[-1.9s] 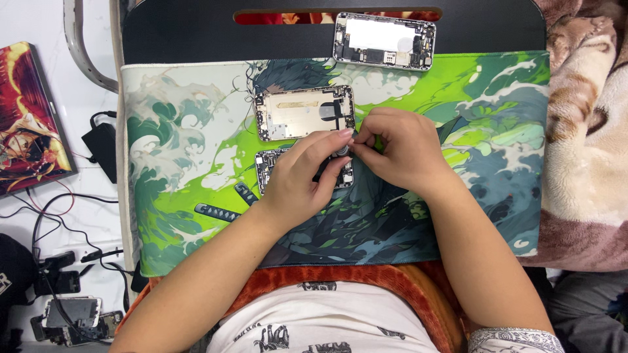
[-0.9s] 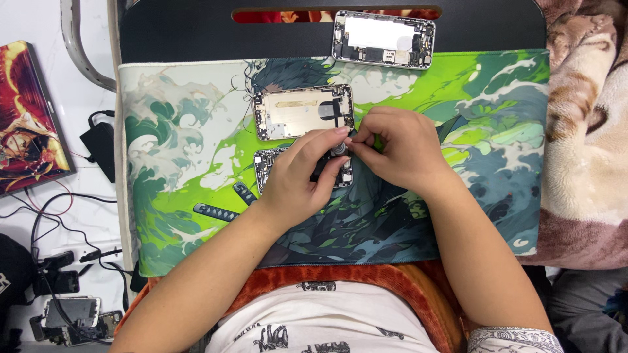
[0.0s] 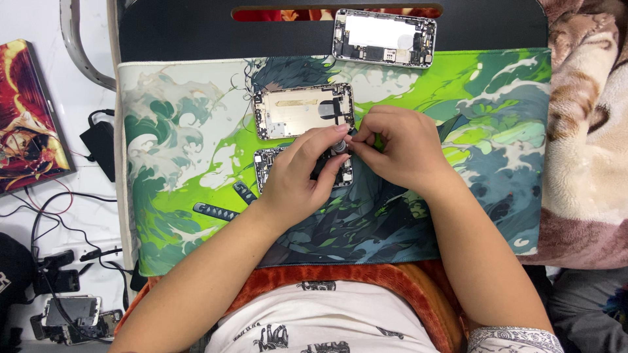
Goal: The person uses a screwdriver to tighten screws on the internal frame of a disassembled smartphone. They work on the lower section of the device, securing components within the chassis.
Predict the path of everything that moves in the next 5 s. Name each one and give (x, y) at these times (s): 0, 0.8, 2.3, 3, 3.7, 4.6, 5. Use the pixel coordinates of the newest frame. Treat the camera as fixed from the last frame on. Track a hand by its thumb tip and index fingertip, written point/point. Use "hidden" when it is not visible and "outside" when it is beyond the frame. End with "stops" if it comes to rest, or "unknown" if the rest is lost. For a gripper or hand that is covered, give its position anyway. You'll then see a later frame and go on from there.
small gray precision screwdriver: (339, 147) (338, 146) (337, 146) (336, 144) (312, 131) (316, 135) (317, 135)
left hand: (344, 158)/(343, 128) (345, 158)/(342, 126) (345, 158)/(340, 125) (344, 158)/(337, 123) (324, 146)/(295, 110) (329, 147)/(301, 113) (330, 148)/(305, 113)
right hand: (353, 146)/(364, 143) (352, 144)/(366, 143) (350, 143)/(365, 144) (349, 143)/(365, 142) (349, 156)/(346, 144) (345, 161)/(351, 150) (346, 159)/(350, 150)

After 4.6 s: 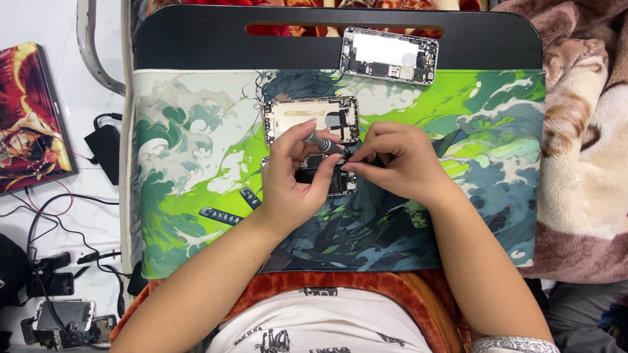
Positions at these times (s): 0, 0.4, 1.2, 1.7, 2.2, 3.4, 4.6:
small gray precision screwdriver: (324, 144) (325, 145) (339, 165) (343, 165) (349, 176) (335, 153) hidden
left hand: (334, 156)/(311, 123) (336, 157)/(315, 123) (346, 178)/(338, 149) (350, 177)/(346, 147) (336, 202)/(377, 179) (340, 166)/(327, 135) (336, 201)/(361, 184)
right hand: (349, 170)/(355, 160) (350, 169)/(354, 160) (353, 158)/(359, 152) (354, 160)/(363, 156) (355, 160)/(365, 155) (353, 171)/(354, 160) (360, 169)/(360, 161)

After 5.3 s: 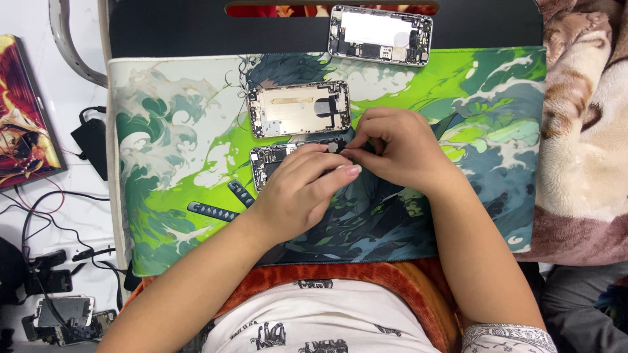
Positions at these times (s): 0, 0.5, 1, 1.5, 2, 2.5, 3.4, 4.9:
left hand: (338, 184)/(355, 169) (334, 174)/(345, 153) (331, 167)/(318, 130) (335, 169)/(328, 134) (329, 181)/(346, 158) (337, 176)/(351, 155) (334, 169)/(332, 136) (334, 169)/(329, 134)

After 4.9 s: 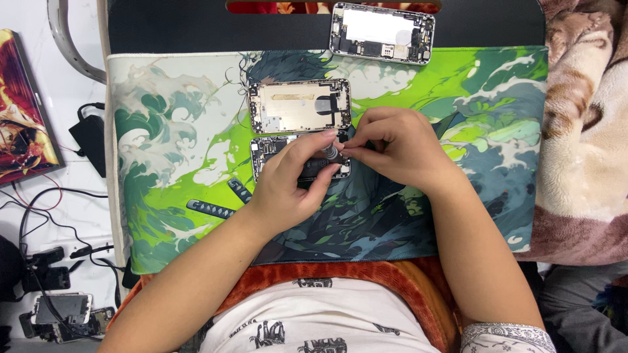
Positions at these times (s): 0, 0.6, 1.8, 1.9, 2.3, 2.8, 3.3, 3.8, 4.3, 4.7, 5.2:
small gray precision screwdriver: (331, 152) (318, 142) (334, 162) (334, 161) (349, 178) (343, 169) (312, 147) (314, 147) (321, 143) (347, 159) hidden
left hand: (335, 166)/(331, 132) (327, 158)/(311, 121) (339, 174)/(336, 145) (338, 174)/(337, 145) (328, 199)/(367, 180) (332, 192)/(356, 172) (323, 164)/(305, 127) (327, 158)/(307, 128) (330, 157)/(320, 120) (331, 183)/(367, 159) (325, 176)/(353, 145)
right hand: (346, 154)/(349, 146) (348, 160)/(346, 151) (350, 150)/(360, 144) (350, 151)/(363, 145) (349, 151)/(363, 145) (348, 151)/(364, 145) (350, 158)/(350, 150) (348, 160)/(352, 152) (348, 148)/(352, 142) (352, 152)/(359, 143) (358, 151)/(363, 144)

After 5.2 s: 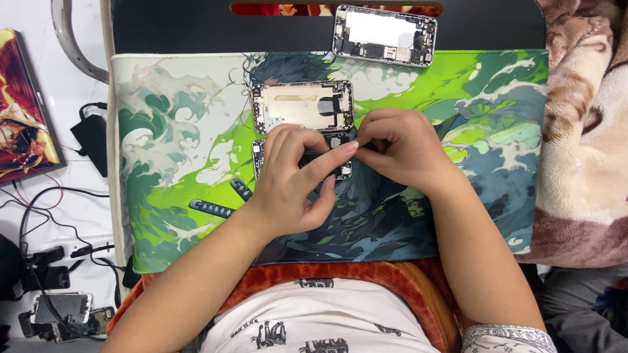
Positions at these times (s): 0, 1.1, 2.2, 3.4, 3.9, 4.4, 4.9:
small gray precision screwdriver: hidden (331, 150) (342, 158) hidden (334, 150) (333, 147) (327, 141)
left hand: (327, 177)/(355, 146) (333, 161)/(333, 135) (337, 164)/(344, 142) (325, 181)/(356, 156) (336, 161)/(341, 130) (336, 158)/(339, 130) (334, 154)/(323, 122)
right hand: (359, 152)/(364, 145) (350, 153)/(353, 145) (352, 153)/(358, 146) (354, 152)/(358, 146) (349, 153)/(355, 145) (348, 152)/(357, 147) (345, 160)/(352, 149)

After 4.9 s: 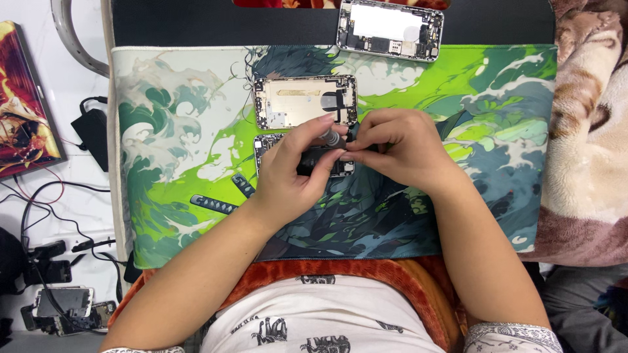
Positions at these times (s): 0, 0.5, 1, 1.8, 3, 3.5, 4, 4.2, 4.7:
small gray precision screwdriver: (331, 137) (332, 138) (327, 151) hidden (344, 174) (328, 159) (311, 145) (307, 129) (288, 137)
left hand: (338, 151)/(328, 118) (340, 152)/(328, 118) (339, 166)/(331, 131) (329, 199)/(369, 178) (344, 182)/(357, 159) (346, 182)/(359, 163) (326, 156)/(306, 121) (321, 144)/(295, 106) (308, 149)/(269, 118)
right hand: (349, 158)/(355, 147) (350, 156)/(356, 147) (352, 145)/(354, 140) (351, 153)/(362, 146) (357, 156)/(358, 150) (352, 153)/(362, 151) (351, 144)/(362, 142) (350, 152)/(353, 142) (345, 153)/(350, 147)

